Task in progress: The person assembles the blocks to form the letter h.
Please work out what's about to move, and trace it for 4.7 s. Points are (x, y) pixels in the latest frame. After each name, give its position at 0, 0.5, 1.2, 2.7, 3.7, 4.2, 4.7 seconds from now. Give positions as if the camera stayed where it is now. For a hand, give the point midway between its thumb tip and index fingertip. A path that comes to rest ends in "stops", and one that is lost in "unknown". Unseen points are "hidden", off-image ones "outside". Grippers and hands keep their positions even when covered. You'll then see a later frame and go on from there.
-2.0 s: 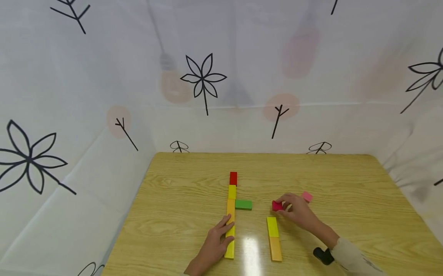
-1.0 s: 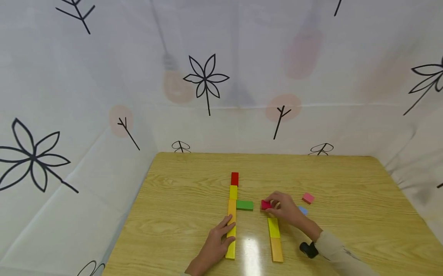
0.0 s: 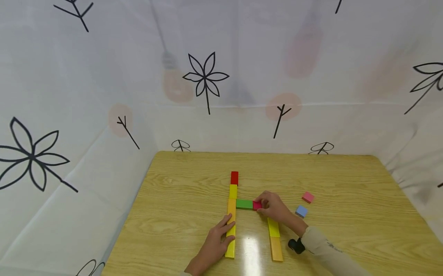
light blue square block: (302, 211) (302, 211) (302, 211) (296, 210) (286, 205) (280, 205) (273, 205)
right hand: (262, 208) (271, 205) (296, 208) (305, 213) (294, 209) (287, 208) (281, 208)

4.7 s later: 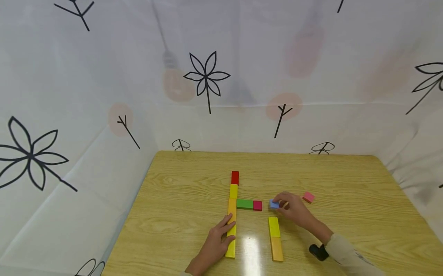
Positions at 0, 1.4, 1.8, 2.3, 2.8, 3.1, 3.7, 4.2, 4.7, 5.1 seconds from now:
pink square block: (309, 197) (309, 197) (309, 197) (309, 198) (309, 198) (309, 198) (308, 198) (303, 199) (295, 200) (286, 205)
right hand: (282, 208) (275, 207) (286, 203) (300, 201) (312, 201) (316, 200) (315, 200) (309, 201) (301, 203) (293, 206)

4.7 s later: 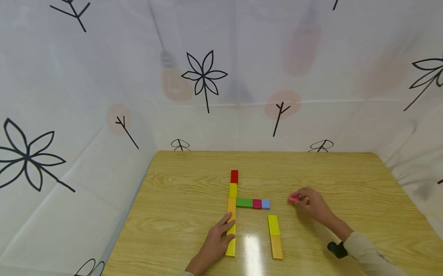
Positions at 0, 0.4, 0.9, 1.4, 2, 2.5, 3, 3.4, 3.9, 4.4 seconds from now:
pink square block: (294, 199) (285, 203) (276, 210) (275, 211) (275, 215) (271, 216) (271, 216) (267, 214) stops
right hand: (300, 201) (292, 204) (283, 212) (281, 214) (281, 219) (278, 226) (280, 244) (277, 242) stops

